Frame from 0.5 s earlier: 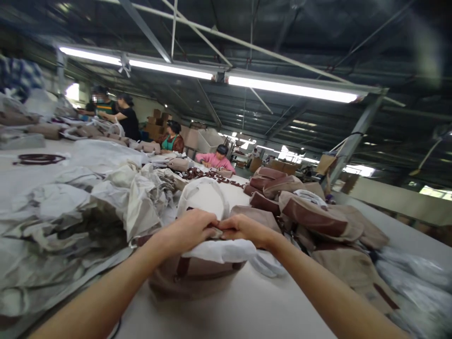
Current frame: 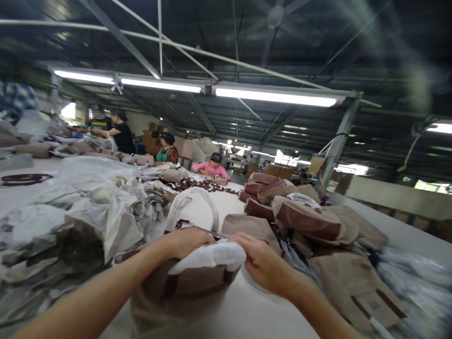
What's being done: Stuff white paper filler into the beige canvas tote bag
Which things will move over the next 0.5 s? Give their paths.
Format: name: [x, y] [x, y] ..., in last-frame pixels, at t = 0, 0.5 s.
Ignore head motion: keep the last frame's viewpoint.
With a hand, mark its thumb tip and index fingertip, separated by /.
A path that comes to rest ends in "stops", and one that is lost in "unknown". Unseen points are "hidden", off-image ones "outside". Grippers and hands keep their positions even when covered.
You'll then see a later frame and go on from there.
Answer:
beige canvas tote bag: [182, 287] [191, 279]
right hand: [243, 258]/[224, 250] [225, 288]/[216, 288]

